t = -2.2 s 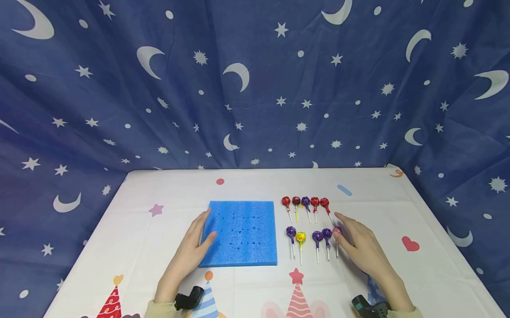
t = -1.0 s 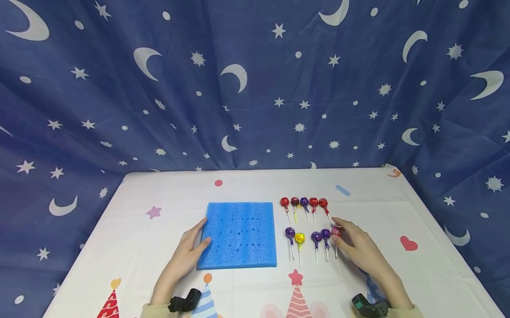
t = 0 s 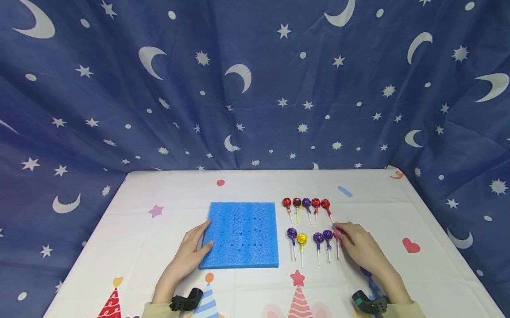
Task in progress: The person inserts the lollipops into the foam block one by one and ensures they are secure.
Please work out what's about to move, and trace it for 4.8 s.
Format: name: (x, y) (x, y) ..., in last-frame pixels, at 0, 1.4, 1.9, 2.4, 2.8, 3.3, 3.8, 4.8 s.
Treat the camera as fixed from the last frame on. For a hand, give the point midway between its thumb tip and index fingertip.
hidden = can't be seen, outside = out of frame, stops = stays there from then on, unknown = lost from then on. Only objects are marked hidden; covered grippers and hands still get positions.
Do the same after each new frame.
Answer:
red lollipop with pink wrapper: (337, 235) (338, 235) (340, 236) (342, 236) (342, 235) (339, 232) (332, 229) (307, 223)
right hand: (335, 229) (335, 231) (337, 232) (338, 235) (338, 233) (334, 228) (327, 226) (303, 221)

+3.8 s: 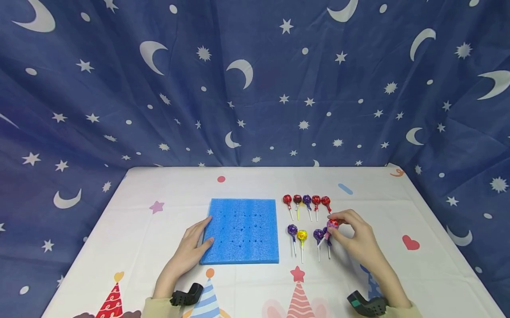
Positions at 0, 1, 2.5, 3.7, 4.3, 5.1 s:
red lollipop with pink wrapper: (332, 226) (308, 220) (263, 209) (235, 205) (229, 197) (225, 198)
right hand: (328, 223) (303, 218) (258, 208) (231, 204) (225, 195) (221, 196)

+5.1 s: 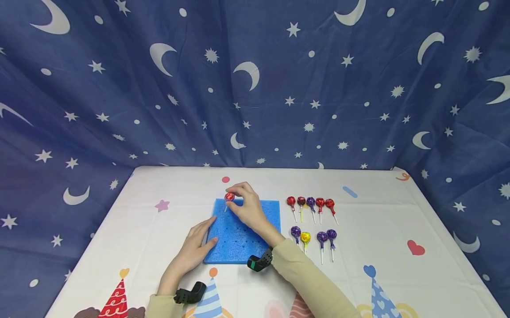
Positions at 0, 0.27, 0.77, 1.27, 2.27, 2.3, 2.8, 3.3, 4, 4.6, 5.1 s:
right hand: (226, 196) (224, 198) (221, 199) (218, 201) (219, 202) (219, 202) (222, 202) (229, 202) (244, 208) (253, 218) (271, 226)

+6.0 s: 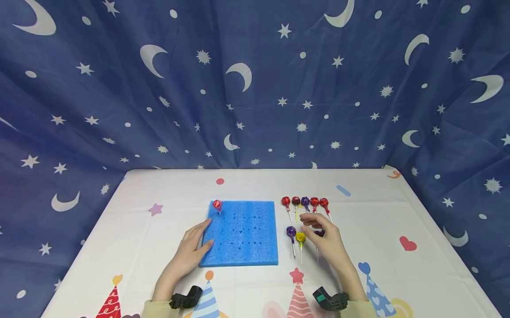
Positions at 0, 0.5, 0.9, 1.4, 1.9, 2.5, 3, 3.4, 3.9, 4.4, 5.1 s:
purple lollipop: (326, 234) (326, 234) (326, 234) (326, 234) (326, 234) (327, 232) (327, 232) (328, 233) (330, 231) (331, 228) (325, 223)
right hand: (300, 222) (315, 220) (324, 220) (328, 224) (327, 228) (326, 229) (325, 229) (324, 229) (327, 227) (328, 225) (322, 220)

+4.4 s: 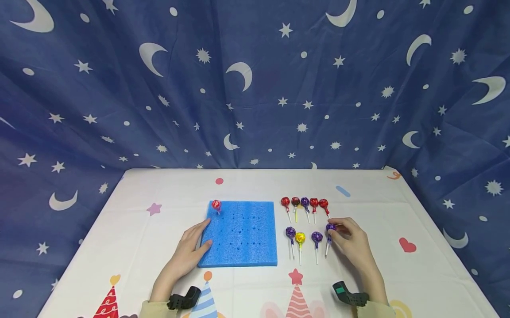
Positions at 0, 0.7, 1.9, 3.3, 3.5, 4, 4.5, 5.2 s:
purple lollipop: (331, 229) (325, 225) (283, 213) (252, 210) (247, 208) (239, 204) (235, 199) (234, 198)
right hand: (328, 226) (322, 221) (279, 212) (247, 208) (242, 206) (234, 202) (230, 197) (230, 197)

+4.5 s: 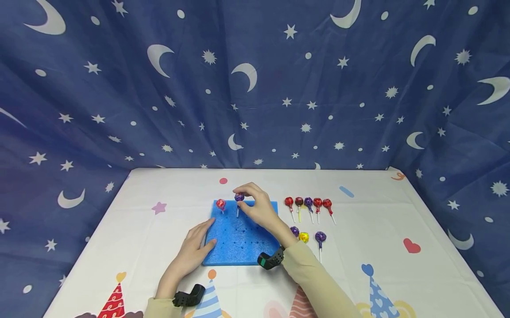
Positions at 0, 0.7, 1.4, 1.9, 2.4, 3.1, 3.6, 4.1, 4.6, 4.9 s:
right hand: (235, 196) (234, 196) (234, 199) (233, 200) (232, 202) (232, 204) (233, 203) (234, 202) (239, 201) (246, 202)

